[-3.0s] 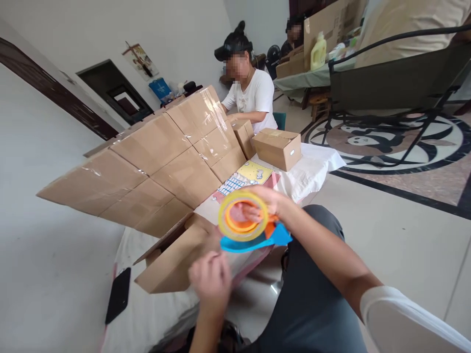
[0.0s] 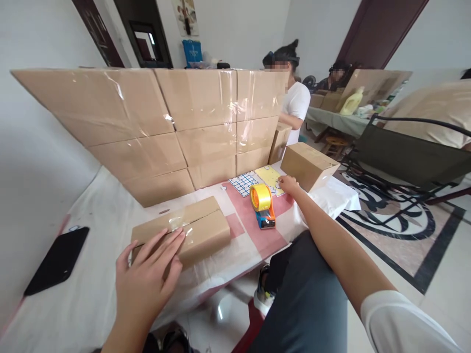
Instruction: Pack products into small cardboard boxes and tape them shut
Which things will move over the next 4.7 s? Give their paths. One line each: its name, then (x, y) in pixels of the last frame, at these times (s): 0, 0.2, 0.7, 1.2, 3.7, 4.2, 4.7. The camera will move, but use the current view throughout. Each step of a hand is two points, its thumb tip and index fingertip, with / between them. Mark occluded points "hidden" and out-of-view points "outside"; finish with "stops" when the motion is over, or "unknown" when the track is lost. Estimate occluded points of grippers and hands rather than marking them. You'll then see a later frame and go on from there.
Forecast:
right hand: (280, 186)/(278, 182) (281, 189)/(279, 186) (284, 181)/(282, 176) (278, 177)/(280, 177) (284, 188)/(280, 182) (286, 179)/(284, 178) (253, 194)/(257, 190)

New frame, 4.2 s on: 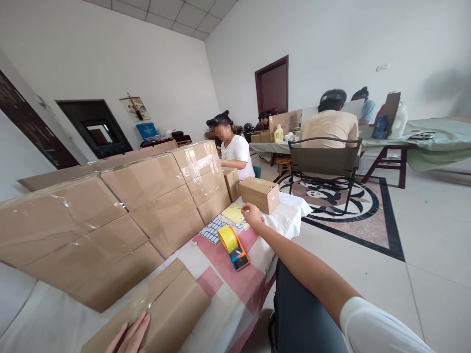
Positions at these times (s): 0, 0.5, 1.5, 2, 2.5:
small plain cardboard box: hidden (153, 321) (156, 320) (170, 299) (148, 321)
small white label sticker: hidden (213, 239) (201, 291) (200, 289) (199, 287)
right hand: (243, 211)/(241, 211) (213, 239)/(218, 233) (200, 291)/(201, 281) (212, 319)/(196, 300) (206, 328)/(197, 285)

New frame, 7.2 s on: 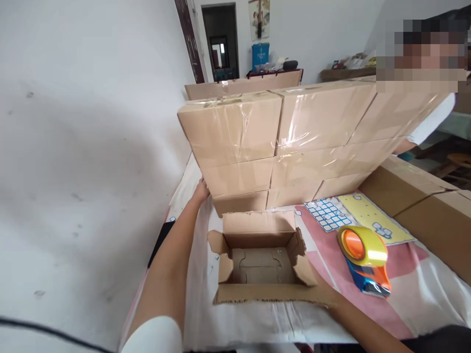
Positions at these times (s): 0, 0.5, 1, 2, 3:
small cardboard box with shiny old tape: hidden hidden (261, 262) hidden (251, 271)
white and green product pouch: hidden hidden (245, 247) (263, 262) (268, 269)

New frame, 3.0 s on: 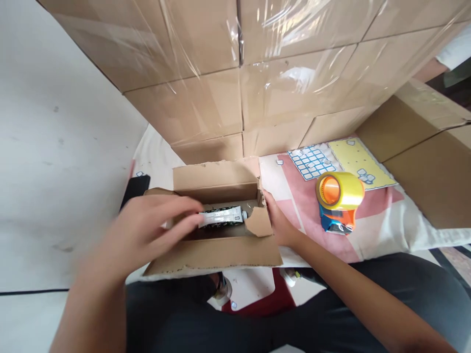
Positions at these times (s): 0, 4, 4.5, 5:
blue and orange tape dispenser with yellow roll: (339, 200) (387, 250) (429, 289) (455, 302)
right hand: (251, 243)/(258, 187) (423, 237)/(376, 229) outside/(398, 257) outside/(410, 258)

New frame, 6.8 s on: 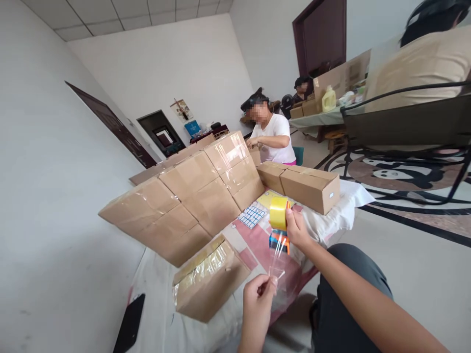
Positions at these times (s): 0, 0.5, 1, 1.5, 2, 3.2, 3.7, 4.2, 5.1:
blue and orange tape dispenser with yellow roll: (279, 223) (265, 266) (279, 216) (273, 227) (271, 223) stops
small cardboard box with shiny old tape: (208, 279) (208, 279) (208, 279) (208, 279) (106, 352) (200, 274) (204, 272) stops
strip of clear tape: (277, 267) (236, 274) (194, 282) (190, 294) (190, 290) (206, 267) hidden hidden hidden
right hand: (287, 207)/(287, 224) (265, 227)/(266, 254) (290, 192)/(283, 205) (274, 206)/(274, 214) (175, 293)/(175, 280) (198, 263)/(203, 252) unknown

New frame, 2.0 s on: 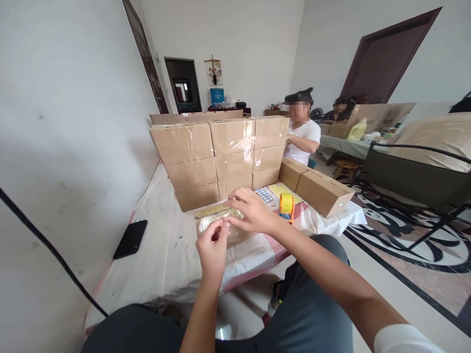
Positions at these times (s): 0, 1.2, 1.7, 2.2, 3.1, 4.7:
left hand: (227, 224)/(225, 222) (227, 225)/(225, 221) (228, 238)/(228, 226) (240, 244)/(243, 231) unknown

